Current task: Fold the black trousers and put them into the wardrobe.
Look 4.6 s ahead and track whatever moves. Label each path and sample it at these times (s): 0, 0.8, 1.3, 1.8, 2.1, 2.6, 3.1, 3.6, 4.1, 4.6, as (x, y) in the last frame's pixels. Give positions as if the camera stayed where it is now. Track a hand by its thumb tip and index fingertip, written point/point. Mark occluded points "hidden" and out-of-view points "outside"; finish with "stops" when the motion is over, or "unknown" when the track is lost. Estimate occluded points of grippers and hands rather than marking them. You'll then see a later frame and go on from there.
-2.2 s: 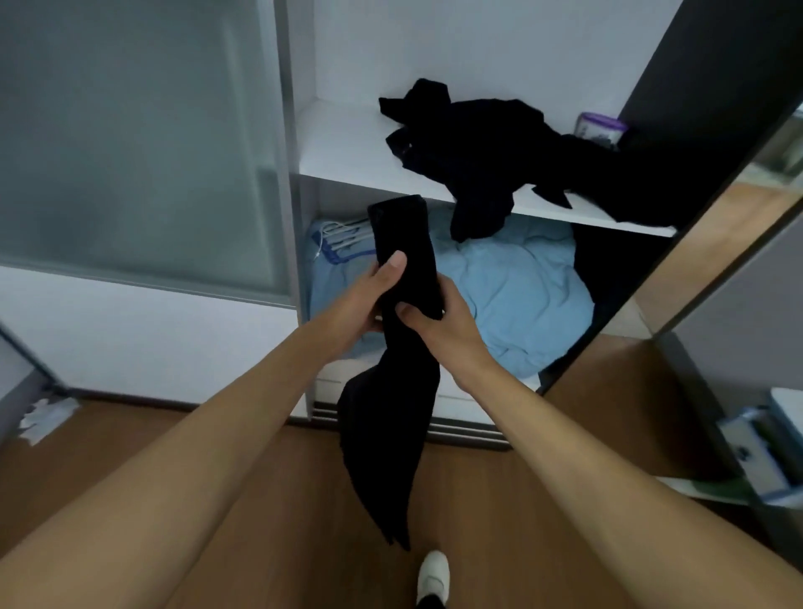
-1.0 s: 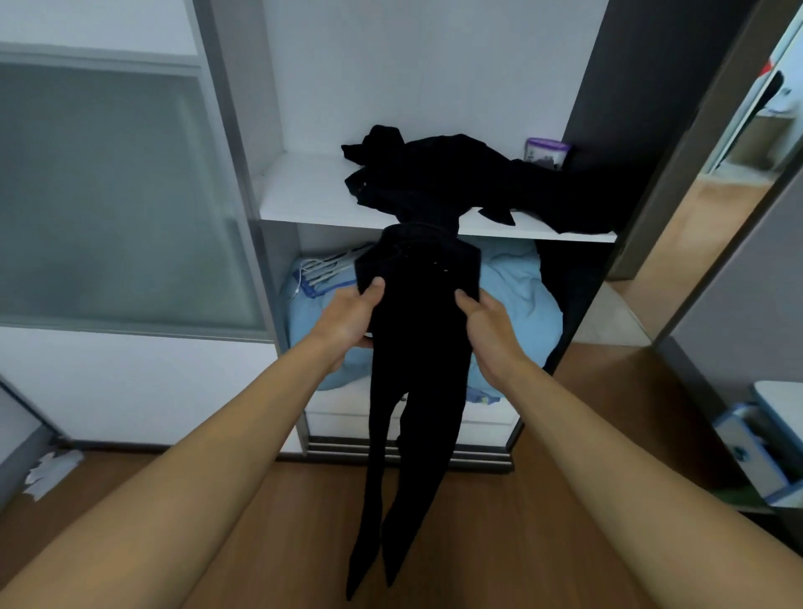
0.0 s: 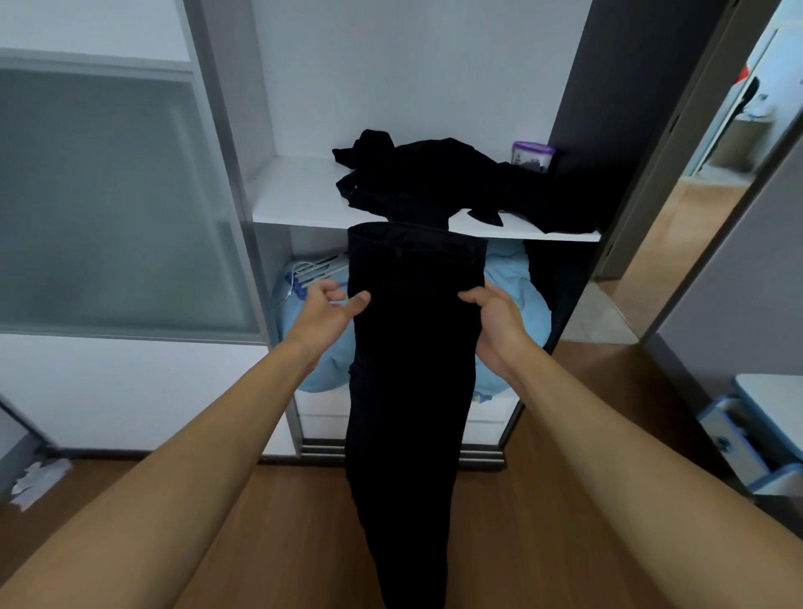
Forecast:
plain black trousers: (408, 396) (405, 375) (406, 398) (430, 406) (412, 436) (400, 457) (404, 442) (407, 446) (404, 449) (399, 444)
left hand: (366, 290)/(345, 287) (379, 259)/(386, 276) (338, 348)/(341, 364) (382, 350)/(386, 353) (382, 345)/(388, 344) (376, 376)/(382, 379) (378, 358)/(388, 365) (374, 371)/(383, 369) (363, 375)/(370, 372) (369, 380)/(371, 381)
right hand: (458, 297)/(444, 284) (451, 335)/(446, 324) (470, 307)/(440, 316) (489, 291)/(457, 310) (462, 355)/(451, 364) (451, 376)/(442, 378) (449, 382)/(441, 381) (448, 378)/(442, 376) (443, 374)/(432, 376) (435, 369)/(425, 373)

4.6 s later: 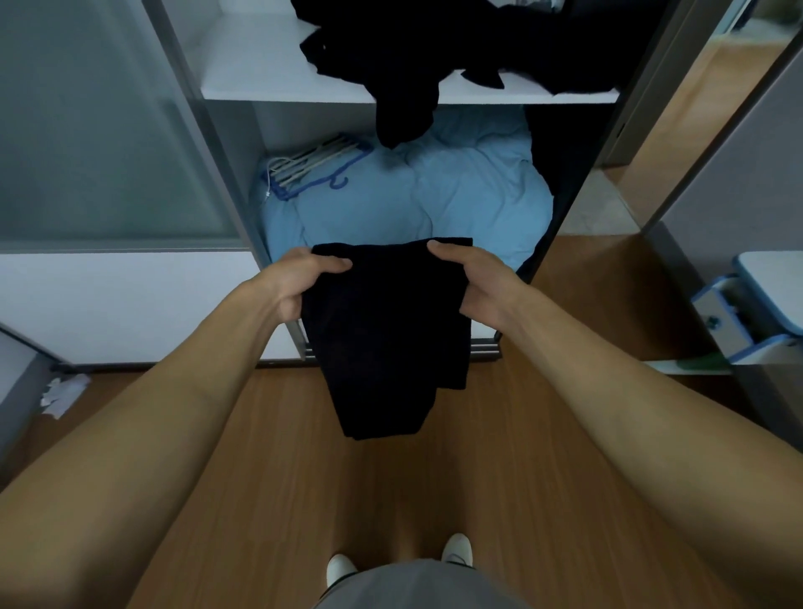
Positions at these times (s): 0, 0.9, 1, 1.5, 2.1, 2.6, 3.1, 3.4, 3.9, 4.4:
plain black trousers: (389, 330) (391, 337) (390, 336) (397, 344) (399, 359) (388, 356) (389, 345) (391, 338) (379, 327) (387, 329)
left hand: (352, 268)/(356, 270) (344, 258)/(351, 263) (343, 260)/(347, 266) (355, 275)/(345, 269) (365, 307)/(361, 273) (362, 312)/(349, 278) (320, 291)/(326, 295) (357, 298)/(352, 278) (340, 238)/(345, 249) (315, 308)/(322, 318)
right hand: (423, 249)/(413, 256) (436, 256)/(453, 249) (434, 257)/(453, 238) (436, 285)/(427, 255) (439, 324)/(440, 285) (431, 326)/(439, 299) (431, 293)/(443, 295) (433, 276)/(436, 278) (418, 310)/(418, 302) (432, 262)/(398, 275)

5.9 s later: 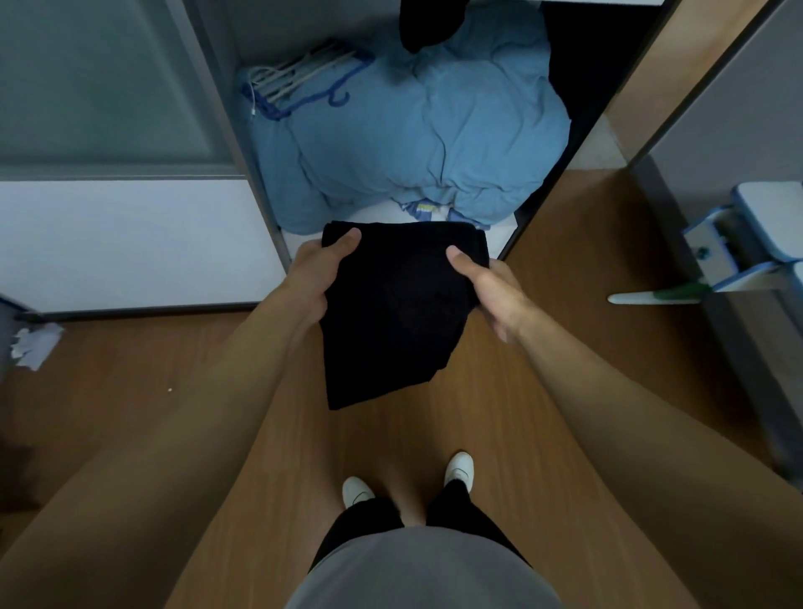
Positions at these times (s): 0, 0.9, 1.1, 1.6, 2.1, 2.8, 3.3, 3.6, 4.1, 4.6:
plain black trousers: (397, 305) (459, 256) (465, 240) (472, 204) (423, 124) outside outside outside outside outside
left hand: (362, 229)/(361, 244) (439, 246)/(421, 221) (450, 225)/(433, 205) (430, 196)/(435, 186) (368, 115)/(392, 102) outside outside outside outside outside
right hand: (447, 249)/(437, 261) (495, 224)/(503, 201) (514, 247)/(518, 233) (500, 157)/(503, 142) (458, 80)/(449, 99) outside outside outside outside outside

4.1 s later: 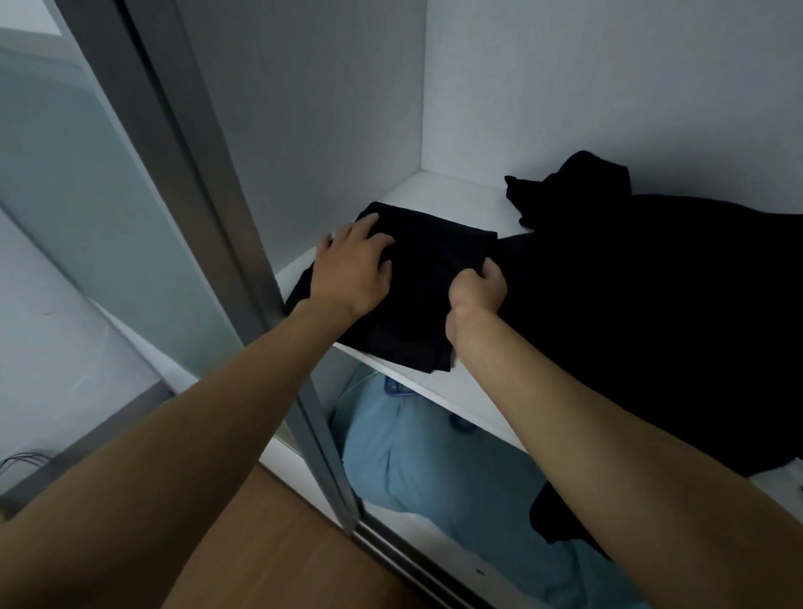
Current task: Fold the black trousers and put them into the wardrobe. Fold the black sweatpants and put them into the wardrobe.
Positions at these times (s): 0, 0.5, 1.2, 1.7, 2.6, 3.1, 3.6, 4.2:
plain black trousers: (401, 284) (379, 260) stops
black sweatpants with small stripes: hidden hidden hidden hidden outside (791, 459) (734, 511) outside
left hand: (388, 262)/(390, 239) (381, 266)/(382, 244) (528, 336)/(530, 311) (598, 409)/(599, 352) (785, 198)/(764, 283) (732, 388)/(775, 380) (709, 361)/(696, 423) outside
right hand: (462, 289)/(478, 257) (445, 276)/(432, 264) (605, 408)/(606, 418) (671, 401)/(663, 396) outside outside (764, 475)/(760, 495) outside

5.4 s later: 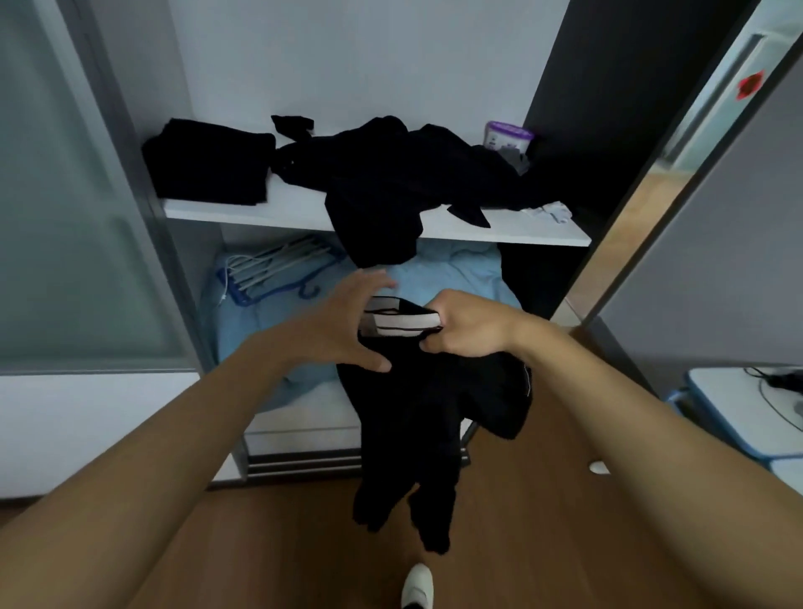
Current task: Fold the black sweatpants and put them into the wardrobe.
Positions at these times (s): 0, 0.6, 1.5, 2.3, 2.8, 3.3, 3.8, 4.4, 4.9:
black sweatpants with small stripes: (420, 408) (404, 434) (461, 413) (471, 456) (464, 430) (487, 505) (463, 480) (439, 413) (432, 442)
left hand: (391, 370)/(392, 288) (411, 323)/(398, 347) (405, 343)/(408, 308) (410, 346)/(430, 349) (389, 323)/(396, 316) (457, 380)/(458, 402) (444, 357)/(447, 363) (446, 345)/(445, 330) (429, 336)/(427, 334)
right hand: (426, 344)/(440, 344) (459, 366)/(463, 307) (495, 326)/(500, 338) (498, 368)/(482, 332) (479, 369)/(509, 388) (442, 419)/(455, 424) (456, 421)/(431, 369) (490, 376)/(485, 372) (480, 355)/(485, 366)

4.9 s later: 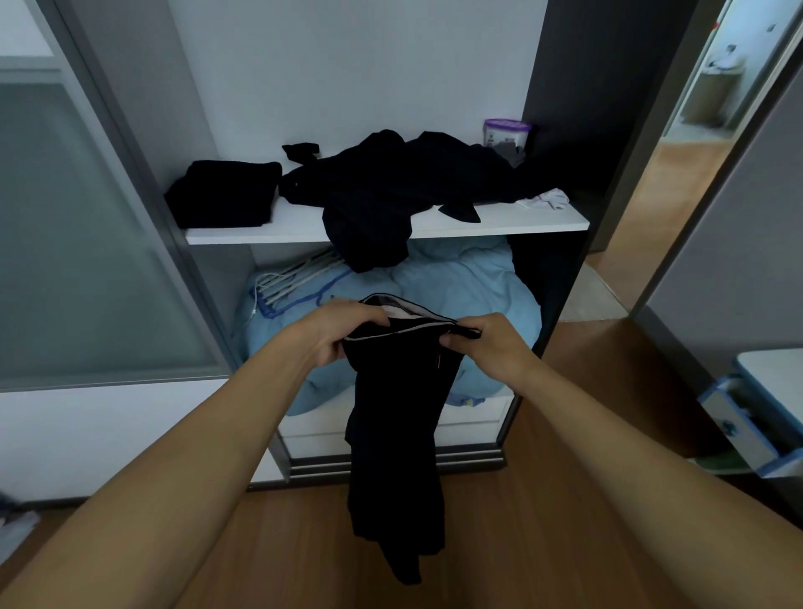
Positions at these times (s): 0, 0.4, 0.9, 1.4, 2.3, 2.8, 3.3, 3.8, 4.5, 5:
black sweatpants with small stripes: (398, 421) (399, 426) (391, 394) (415, 373) (396, 403) (410, 408) (382, 447) (408, 463) (401, 450) (408, 459)
left hand: (389, 325)/(389, 323) (353, 329)/(378, 321) (376, 333)/(373, 300) (376, 295)/(368, 277) (351, 283)/(359, 298) (383, 334)/(389, 327) (350, 409)/(352, 398) (367, 382)/(375, 380) (327, 399)/(356, 407) (367, 390)/(380, 397)
right hand: (442, 340)/(452, 350) (441, 344)/(453, 356) (440, 310)/(438, 309) (462, 293)/(461, 259) (444, 315)/(425, 319) (466, 343)/(452, 337) (445, 380)/(431, 378) (456, 402)/(443, 401) (445, 389)/(427, 396) (462, 400)/(447, 392)

